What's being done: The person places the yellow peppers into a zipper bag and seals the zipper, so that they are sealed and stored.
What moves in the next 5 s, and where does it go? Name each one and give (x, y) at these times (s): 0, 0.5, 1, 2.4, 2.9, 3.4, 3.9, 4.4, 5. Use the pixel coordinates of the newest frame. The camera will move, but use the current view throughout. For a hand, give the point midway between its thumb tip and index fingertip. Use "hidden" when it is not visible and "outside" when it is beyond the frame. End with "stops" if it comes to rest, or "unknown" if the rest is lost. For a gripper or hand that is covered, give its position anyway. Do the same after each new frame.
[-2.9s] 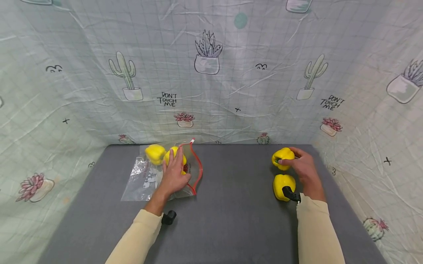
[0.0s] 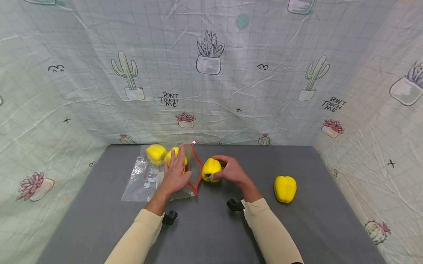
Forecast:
yellow bell pepper: (211, 170) (199, 173) (196, 177) (184, 179) (182, 179) (180, 179) (179, 181) (176, 182) (176, 182)
right hand: (210, 169) (196, 171) (195, 174) (188, 178) (187, 177) (184, 175) (184, 176) (183, 176) (191, 170)

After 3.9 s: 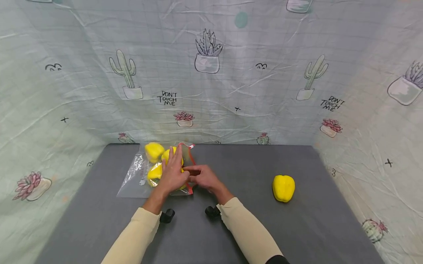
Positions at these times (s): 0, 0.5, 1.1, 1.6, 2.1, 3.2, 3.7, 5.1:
yellow bell pepper: (284, 188) (284, 188) (284, 188) (284, 188) (284, 188) (281, 186) (270, 182) (234, 179)
right hand: (183, 175) (181, 175) (190, 169) (226, 159) (258, 163) (279, 182) (269, 177) (232, 175)

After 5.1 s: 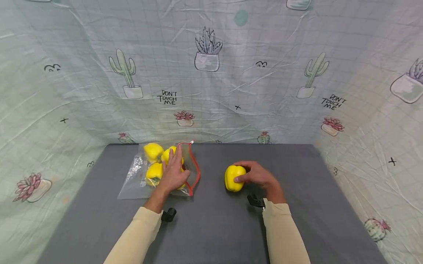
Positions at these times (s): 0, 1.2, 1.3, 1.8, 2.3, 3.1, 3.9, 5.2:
yellow bell pepper: (235, 178) (201, 173) (199, 172) (194, 173) (193, 170) (186, 171) (178, 181) hidden
clear bag with red zipper: (160, 172) (159, 172) (159, 172) (159, 170) (159, 170) (155, 169) stops
right hand: (233, 174) (200, 168) (197, 168) (195, 170) (196, 167) (186, 170) (181, 173) (195, 152)

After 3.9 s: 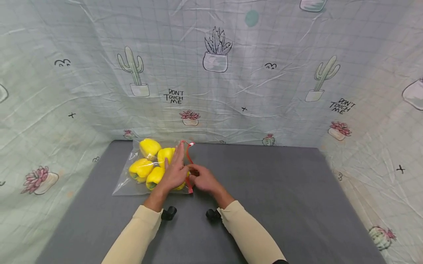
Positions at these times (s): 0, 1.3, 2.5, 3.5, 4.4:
left hand: (182, 153) (191, 159) (195, 137) (194, 137) (192, 135)
right hand: (185, 172) (199, 152) (195, 143) (193, 146) (190, 164)

